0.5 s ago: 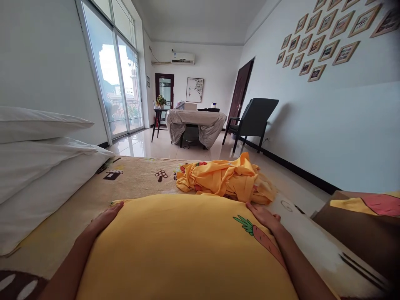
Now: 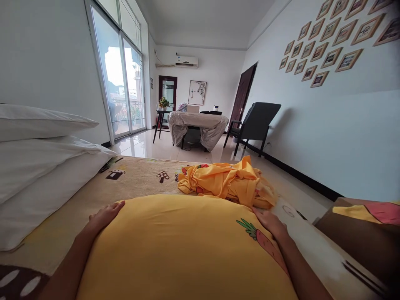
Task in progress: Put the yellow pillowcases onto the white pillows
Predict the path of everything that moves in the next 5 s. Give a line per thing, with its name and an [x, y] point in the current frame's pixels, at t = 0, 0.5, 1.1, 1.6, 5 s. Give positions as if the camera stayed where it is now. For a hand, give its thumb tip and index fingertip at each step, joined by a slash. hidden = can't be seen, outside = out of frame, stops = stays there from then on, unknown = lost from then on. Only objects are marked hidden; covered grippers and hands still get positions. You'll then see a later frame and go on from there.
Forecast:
yellow pillow with carrot print: [188, 248] [188, 248] [180, 263] [180, 263] hidden
right hand: [252, 207]/[256, 218] [256, 203]/[256, 204] [195, 218]/[195, 206] [287, 250]/[279, 241] unknown

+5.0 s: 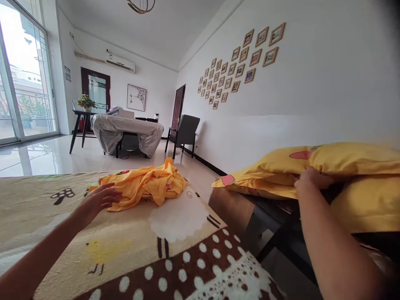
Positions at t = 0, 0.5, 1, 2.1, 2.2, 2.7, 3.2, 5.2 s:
yellow pillowcase with rabbit print: hidden hidden hidden hidden [111, 190] [92, 197] [104, 200] hidden
left hand: [119, 188]/[118, 184] [96, 203]/[103, 201] [48, 217]/[62, 217] [61, 232]/[66, 238] [59, 237]/[64, 239] [67, 243]/[82, 226] [68, 254]/[87, 237] unknown

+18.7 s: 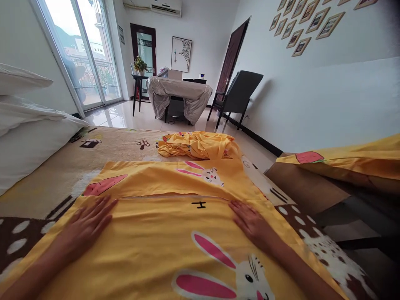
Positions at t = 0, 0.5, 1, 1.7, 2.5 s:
left hand: [107, 218]/[116, 201] [144, 206]/[154, 190] [166, 164]/[165, 161] [126, 165]/[123, 159] [126, 165]/[123, 160]
right hand: [235, 218]/[228, 203] [192, 223]/[188, 205] unknown

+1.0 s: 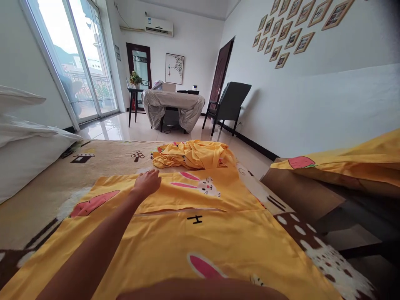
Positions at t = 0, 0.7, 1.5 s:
left hand: [159, 178]/[159, 173] [119, 179]/[116, 173] [118, 180]/[116, 174]

